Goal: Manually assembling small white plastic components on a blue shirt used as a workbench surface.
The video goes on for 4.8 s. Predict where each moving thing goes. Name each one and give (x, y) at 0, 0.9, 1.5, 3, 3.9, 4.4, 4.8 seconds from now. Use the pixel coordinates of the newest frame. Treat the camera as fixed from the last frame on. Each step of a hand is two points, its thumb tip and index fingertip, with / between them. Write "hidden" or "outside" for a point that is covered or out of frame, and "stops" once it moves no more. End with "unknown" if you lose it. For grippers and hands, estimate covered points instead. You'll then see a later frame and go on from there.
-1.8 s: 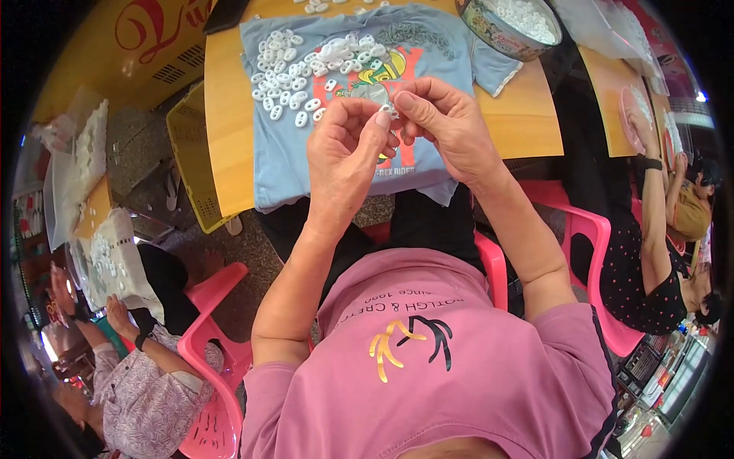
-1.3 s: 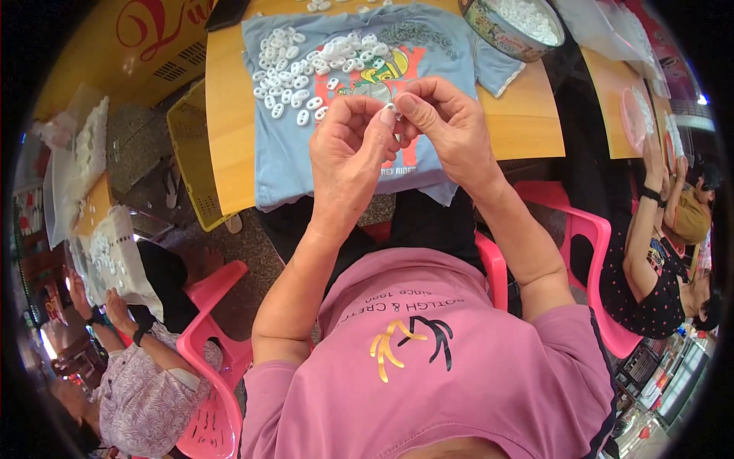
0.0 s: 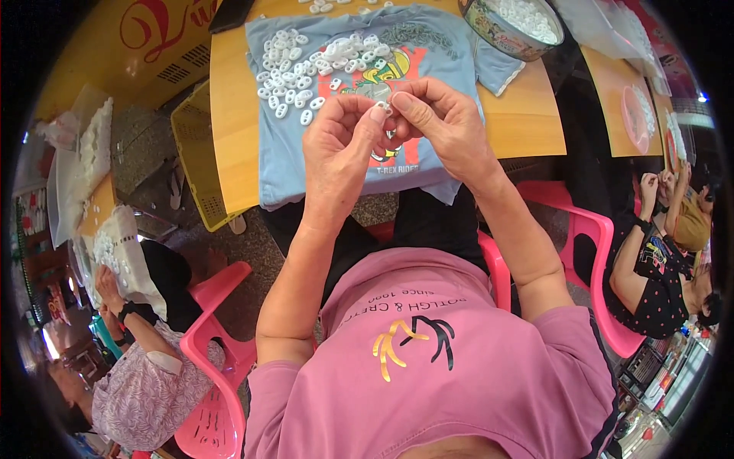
small white plastic insert: (383, 107) (380, 107) (387, 116) (307, 145) (350, 119) (360, 118) (369, 118)
white oval two-hole plastic shell: hidden hidden hidden (338, 112) (373, 102) (384, 104) (397, 104)
left hand: (381, 110)/(379, 110) (379, 110)/(377, 109) (385, 118)/(384, 117) (307, 149)/(310, 149) (347, 122)/(348, 115) unknown
right hand: (402, 98)/(387, 95) (393, 106)/(390, 107) (403, 115)/(406, 111) (344, 113)/(347, 101) (385, 104)/(378, 93) (393, 106)/(380, 95) (408, 96)/(388, 93)

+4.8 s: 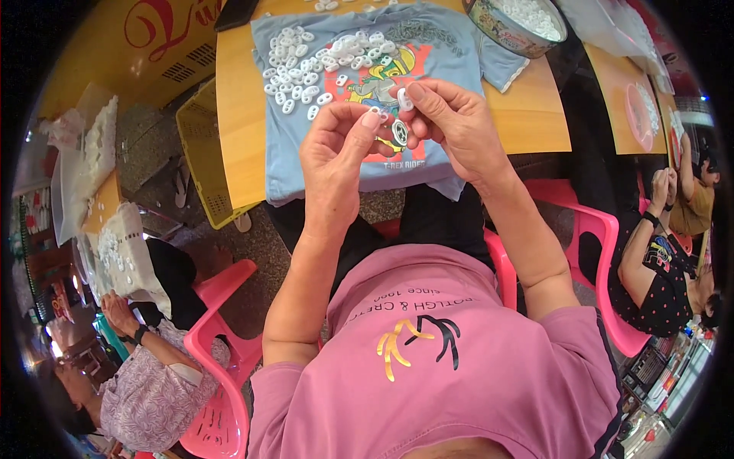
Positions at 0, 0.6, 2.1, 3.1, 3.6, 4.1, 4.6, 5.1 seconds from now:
small white plastic insert: (377, 112) (388, 109) (386, 110) (377, 154) (372, 162) (195, 141) hidden hidden
white oval two-hole plastic shell: (405, 99) (407, 96) (393, 106) (380, 147) (372, 162) (195, 141) hidden hidden
small white plastic insert: (342, 79) (342, 79) (342, 79) (342, 79) (342, 79) (342, 79) (369, 96) (397, 115)
left hand: (374, 112)/(374, 111) (385, 109)/(384, 109) (386, 110)/(387, 115) (375, 160)/(406, 115) (377, 180)/(403, 143) (212, 134)/(198, 125) (280, 121)/(278, 109) (392, 121)/(393, 114)
right hand: (416, 91)/(395, 88) (418, 93)/(399, 81) (405, 105)/(394, 91) (390, 138)/(388, 70) (383, 159)/(374, 78) (358, 84)/(353, 77) (353, 89)/(360, 80) (412, 118)/(408, 113)

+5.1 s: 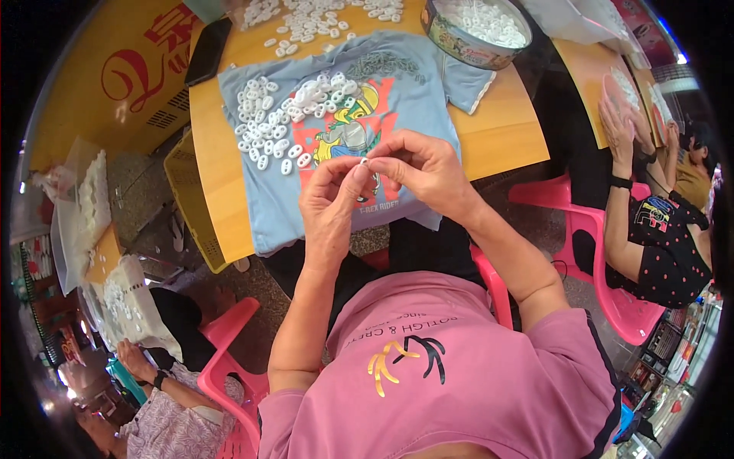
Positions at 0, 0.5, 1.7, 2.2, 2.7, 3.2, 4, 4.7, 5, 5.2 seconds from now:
small white plastic insert: (364, 162) (372, 163) (343, 152) (318, 148) (319, 151) (349, 156) (349, 166) (361, 165) (384, 198) (384, 207)
small metal spring: hidden hidden (378, 113) (386, 115) (381, 118) (359, 146) (359, 157) hidden hidden hidden
left hand: (360, 168)/(361, 160) (365, 167)/(366, 164) (340, 153)/(342, 150) (314, 153)/(316, 148) (315, 155)/(316, 150) (353, 159)/(350, 155) (351, 168)/(348, 162) (364, 168)/(364, 165) (386, 200)/(386, 197) (387, 207)/(386, 207)
right hand: (378, 162)/(374, 157) (381, 81)/(385, 76) (389, 113)/(380, 107) (391, 117)/(383, 105) (393, 114)/(378, 114) (369, 141)/(356, 137) (368, 154)/(364, 148) (376, 158)/(382, 153) (398, 192)/(405, 187) (393, 203)/(402, 198)

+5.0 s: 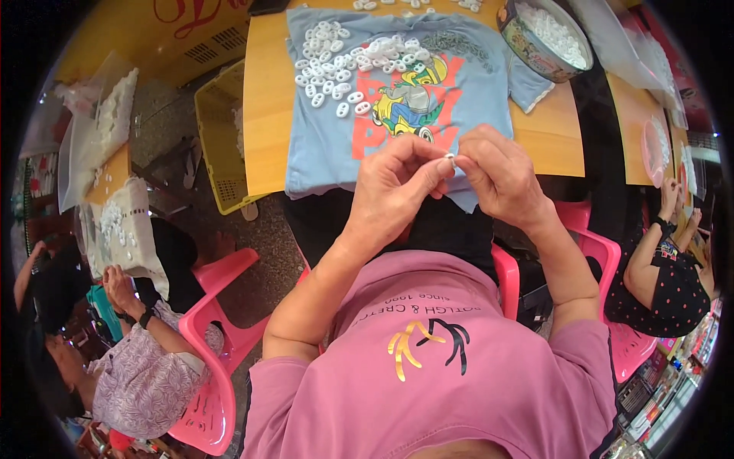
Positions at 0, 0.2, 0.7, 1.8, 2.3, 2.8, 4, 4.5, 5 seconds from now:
small white plastic insert: (450, 157) (447, 166) (422, 177) (337, 128) (386, 108) (393, 109) (400, 116) (395, 157) (371, 164)
white oval two-hole plastic shell: (362, 108) (362, 108) (362, 108) (364, 106) (406, 98) (411, 101) (407, 114) (399, 149) (369, 164)
left hand: (446, 162)/(444, 160) (444, 170)/(442, 170) (419, 181)/(418, 178) (335, 131)/(338, 130) (384, 111)/(384, 109) (392, 113)/(391, 111) (403, 121)/(403, 117) (391, 158)/(419, 128) (376, 171)/(393, 153)
right hand: (459, 159)/(466, 155) (451, 168)/(459, 166) (431, 182)/(438, 176) (369, 109)/(369, 96) (422, 93)/(409, 89) (421, 100)/(416, 89) (420, 119)/(414, 106) (415, 142)/(405, 87) (386, 160)/(380, 97)

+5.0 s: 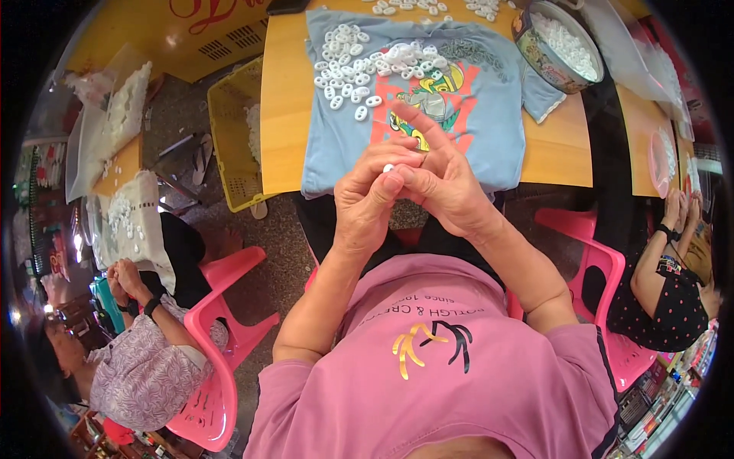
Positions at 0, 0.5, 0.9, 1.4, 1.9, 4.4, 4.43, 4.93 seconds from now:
small white plastic insert: hidden hidden hidden (389, 79) hidden (429, 117) stops
left hand: (394, 176)/(411, 160) (246, 123)/(225, 111) (342, 135)/(341, 118) (367, 143)/(368, 126) (366, 141)/(368, 124) (430, 124)/(429, 119) stops
right hand: (405, 166)/(399, 104) (433, 103)/(427, 91) (394, 77)/(389, 70) (405, 79)/(403, 71) (388, 75)/(389, 69) (449, 111)/(441, 111) stops

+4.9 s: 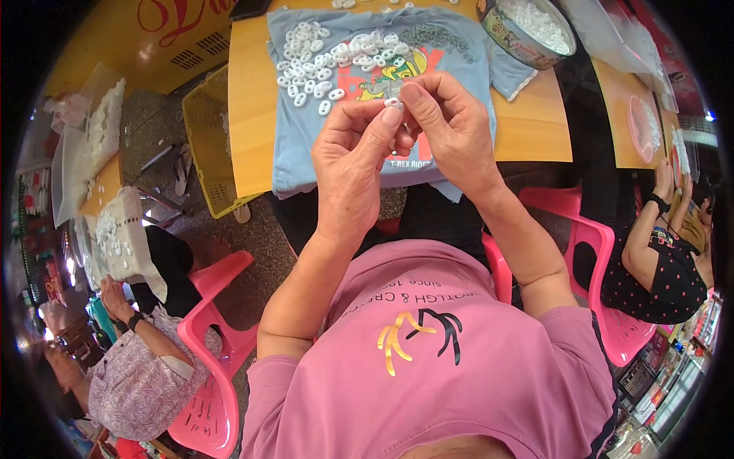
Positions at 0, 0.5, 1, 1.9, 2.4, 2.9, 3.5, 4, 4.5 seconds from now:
small white plastic insert: (393, 103) (391, 104) (389, 104) (378, 103) (393, 124) (382, 136) (322, 138) (318, 128) (349, 100)
small metal spring: (399, 95) (398, 97) (396, 98) (384, 102) hidden hidden hidden hidden hidden
left hand: (390, 110)/(388, 107) (388, 111)/(387, 108) (387, 110)/(386, 108) (375, 108)/(379, 108) (393, 129)/(390, 128) (374, 140)/(380, 136) (318, 144)/(323, 140) (311, 134)/(315, 130) (340, 105)/(346, 103)
right hand: (409, 92)/(401, 96) (406, 94)/(401, 98) (404, 96)/(404, 97) (397, 105)/(397, 100) (403, 125)/(411, 121) (394, 142)/(401, 138) (345, 120)/(350, 117) (346, 94)/(346, 83) (374, 89)/(357, 82)

